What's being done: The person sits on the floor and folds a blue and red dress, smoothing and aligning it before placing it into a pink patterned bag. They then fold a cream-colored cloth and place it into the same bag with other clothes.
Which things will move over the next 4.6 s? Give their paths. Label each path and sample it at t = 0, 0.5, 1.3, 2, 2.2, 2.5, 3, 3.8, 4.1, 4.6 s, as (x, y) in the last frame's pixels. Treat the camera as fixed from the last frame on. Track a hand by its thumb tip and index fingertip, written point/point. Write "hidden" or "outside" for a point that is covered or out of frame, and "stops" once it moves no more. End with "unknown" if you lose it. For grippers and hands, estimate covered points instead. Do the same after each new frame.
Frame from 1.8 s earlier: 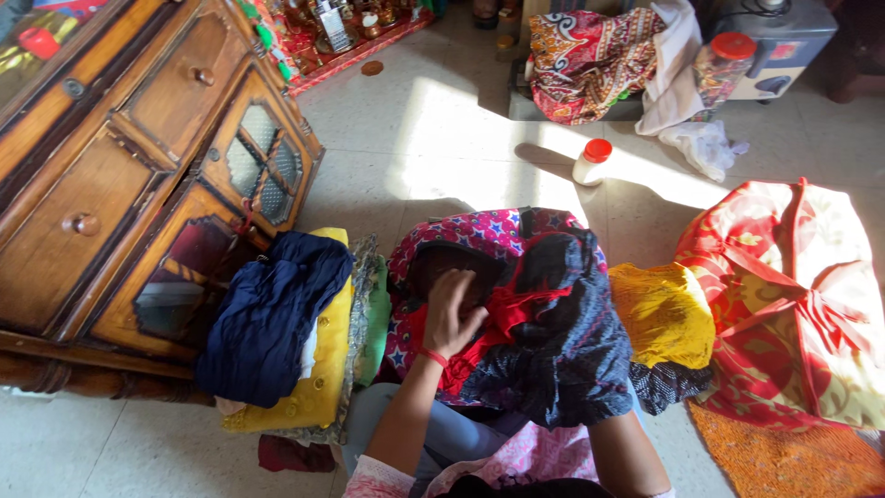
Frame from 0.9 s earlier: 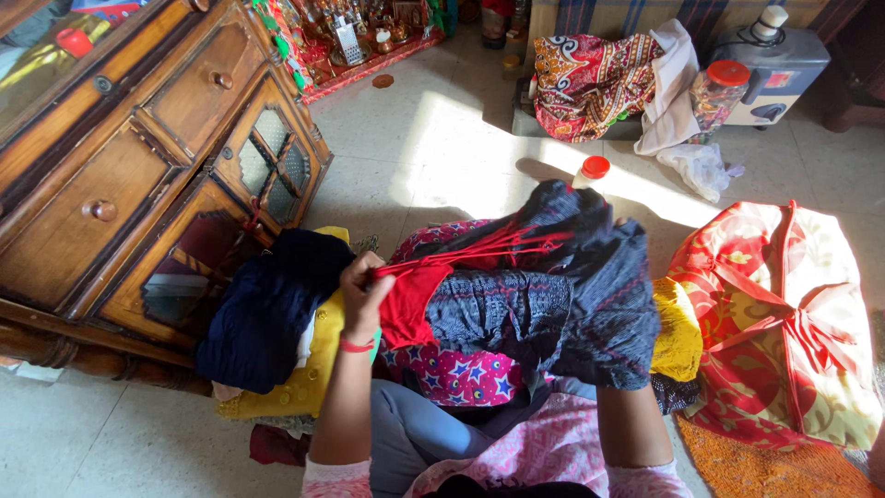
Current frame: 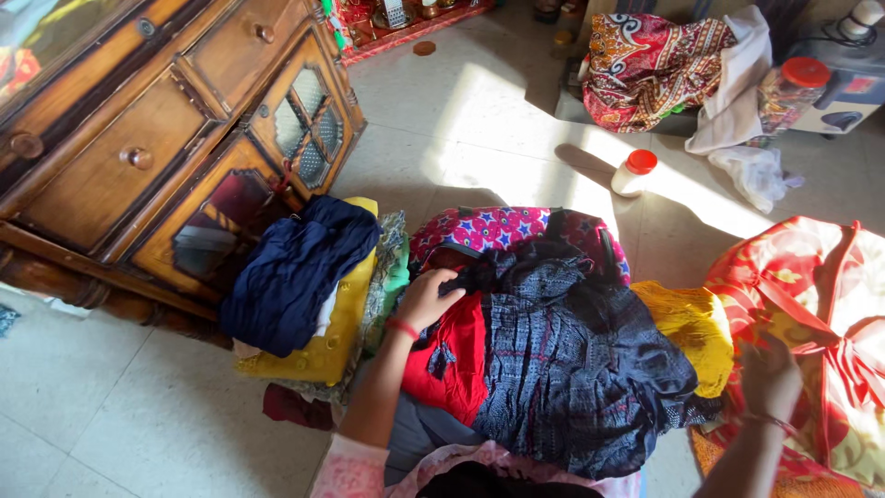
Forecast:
blue and red patterned dress: (553, 357) (526, 355) (550, 333) (545, 339) (539, 339) (535, 335) (527, 350) (532, 346) (537, 339) (528, 329)
left hand: (458, 293)/(449, 277) (450, 287)/(437, 284) (409, 269)/(411, 272) (506, 324)/(498, 309) (477, 296)/(480, 294) (413, 271)/(421, 265) (450, 288)/(446, 286) (431, 274)/(448, 275) (491, 306)/(487, 298) (404, 272)/(417, 261)
right hand: (739, 341)/(750, 330) (551, 302)/(561, 278) (735, 278)/(731, 278) (553, 318)/(559, 299) (569, 317)/(570, 311) (604, 298)/(602, 296) (563, 312)/(570, 293) (564, 217)/(555, 211) (586, 187)/(571, 184) (644, 193)/(632, 181)

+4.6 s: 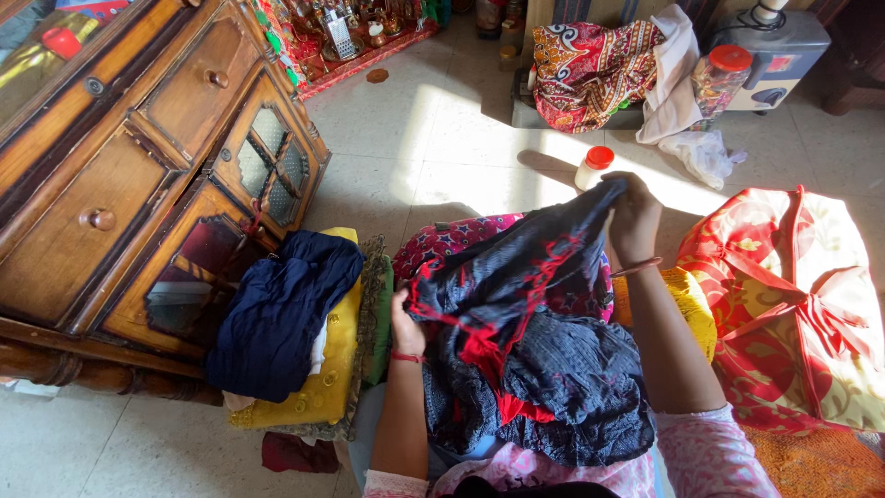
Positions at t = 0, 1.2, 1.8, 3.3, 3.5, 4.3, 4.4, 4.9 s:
blue and red patterned dress: (528, 332) (533, 352) (503, 347) (479, 233) (482, 222) (502, 352) (504, 352) (493, 349)
left hand: (400, 290)/(412, 278) (447, 310)/(432, 315) (362, 309)/(391, 281) (176, 51)/(193, 51) outside/(171, 26) (399, 405)/(380, 390) (393, 377)/(377, 370) (411, 343)/(398, 354)
right hand: (623, 187)/(609, 176) (631, 274)/(633, 282) (542, 322)/(544, 314) outside outside (628, 371)/(622, 352) (634, 345)/(629, 335) (560, 340)/(572, 332)

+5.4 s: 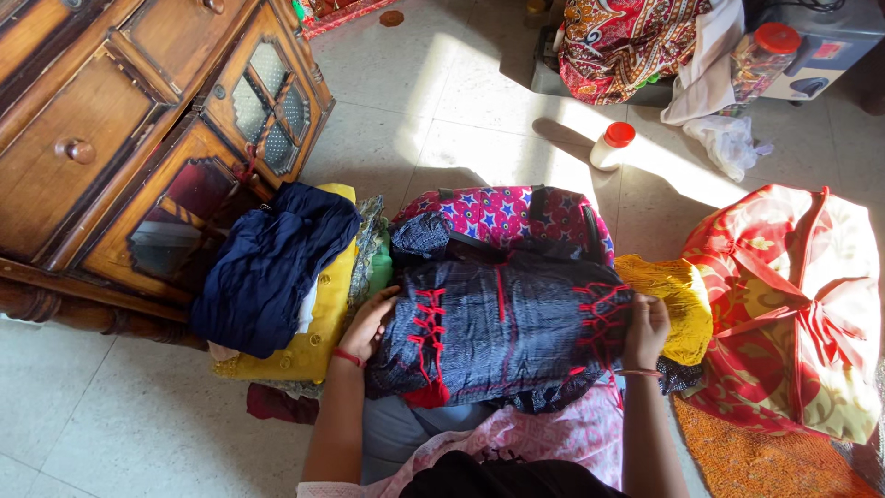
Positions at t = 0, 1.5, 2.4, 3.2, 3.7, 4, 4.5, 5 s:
left hand: (393, 300)/(401, 292) (363, 419)/(351, 409) (396, 276)/(392, 289) (368, 265)/(375, 270) (413, 304)/(401, 309) (405, 302)/(395, 320) (355, 324)/(366, 341) (404, 335)/(432, 348)
right hand: (636, 295)/(633, 298) (556, 318)/(564, 308) (615, 305)/(606, 294) (630, 276)/(627, 269) (617, 321)/(612, 324) (632, 322)/(614, 328) (610, 358)/(599, 361) (636, 335)/(619, 336)

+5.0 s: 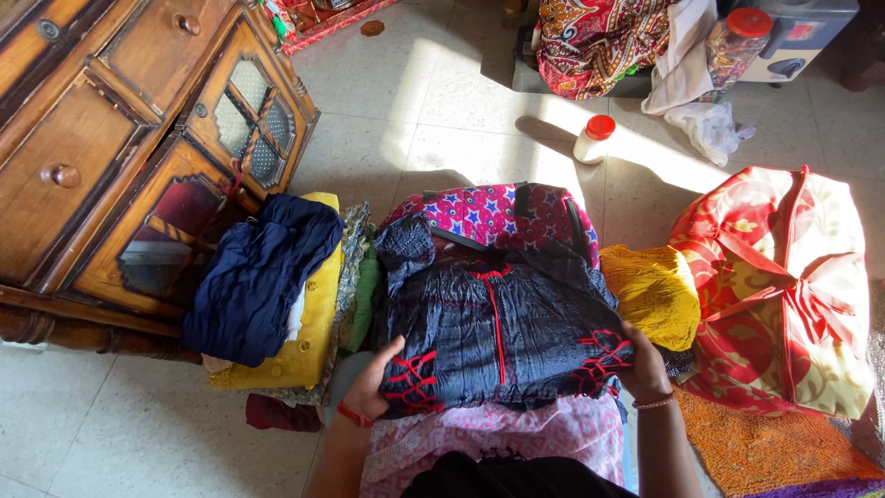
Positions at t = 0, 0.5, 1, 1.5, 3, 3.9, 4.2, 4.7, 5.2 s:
blue and red patterned dress: (498, 321) (486, 201) (487, 163) (479, 215) (488, 302) (483, 307) stops
left hand: (397, 334)/(425, 346) (266, 37)/(279, 37) outside (271, 113)/(282, 105) (335, 299)/(353, 288) (321, 340)/(315, 333) (335, 365)/(320, 354) (463, 336)/(435, 279) (457, 338)/(418, 277)
right hand: (626, 324)/(610, 325) outside/(658, 21) outside (700, 28)/(687, 53) (648, 282)/(631, 275) (627, 314)/(617, 316) (619, 330)/(616, 333) (595, 297)/(600, 296) (635, 304)/(662, 290)

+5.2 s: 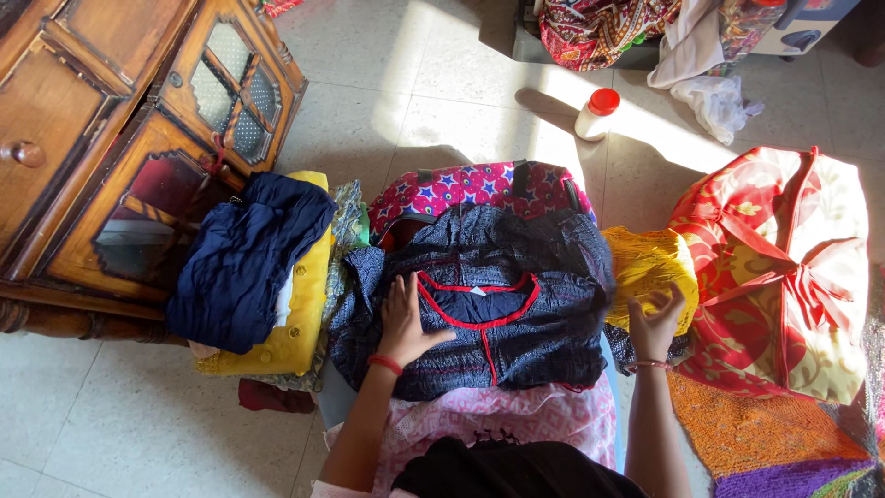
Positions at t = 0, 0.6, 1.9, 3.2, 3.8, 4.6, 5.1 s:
left hand: (451, 333)/(410, 271) (415, 277)/(417, 271) (347, 334)/(343, 332) (271, 336)/(278, 334) (378, 300)/(370, 291) (328, 313)/(336, 322) (400, 370)/(365, 347)
right hand: (634, 297)/(662, 283) (552, 264)/(553, 258) (659, 313)/(655, 310) (652, 300)/(663, 299) (626, 284)/(636, 265) (626, 283)/(611, 282) (571, 357)/(576, 329)

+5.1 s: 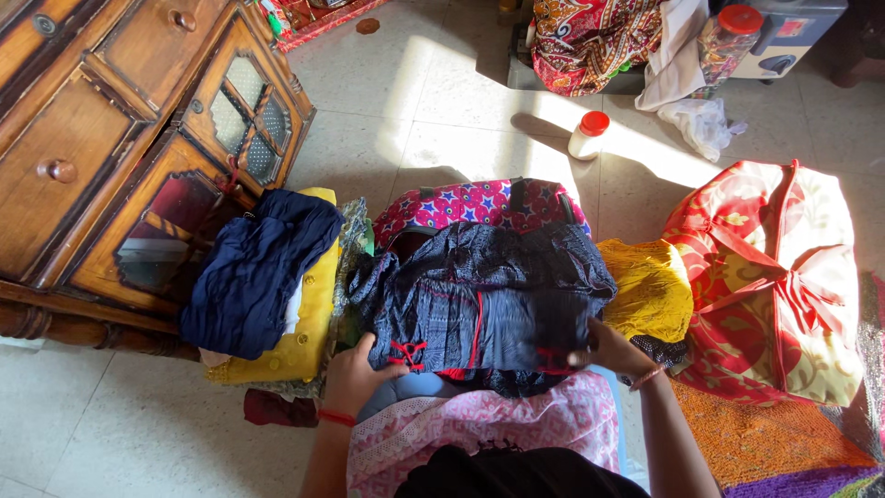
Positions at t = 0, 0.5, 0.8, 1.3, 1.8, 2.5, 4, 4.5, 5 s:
blue and red patterned dress: (484, 304) (488, 303) (488, 297) (489, 303) (493, 311) (499, 307) hidden (463, 140) (463, 79)
left hand: (404, 367)/(371, 346) (366, 350)/(360, 340) (329, 311)/(336, 324) (373, 301)/(363, 322) (384, 373)/(373, 361) (375, 301)/(377, 297) unknown
right hand: (570, 357)/(575, 332) (567, 347)/(574, 318) (627, 283)/(617, 273) (604, 281)/(587, 284) (581, 369)/(587, 350) (629, 260)/(622, 255) unknown

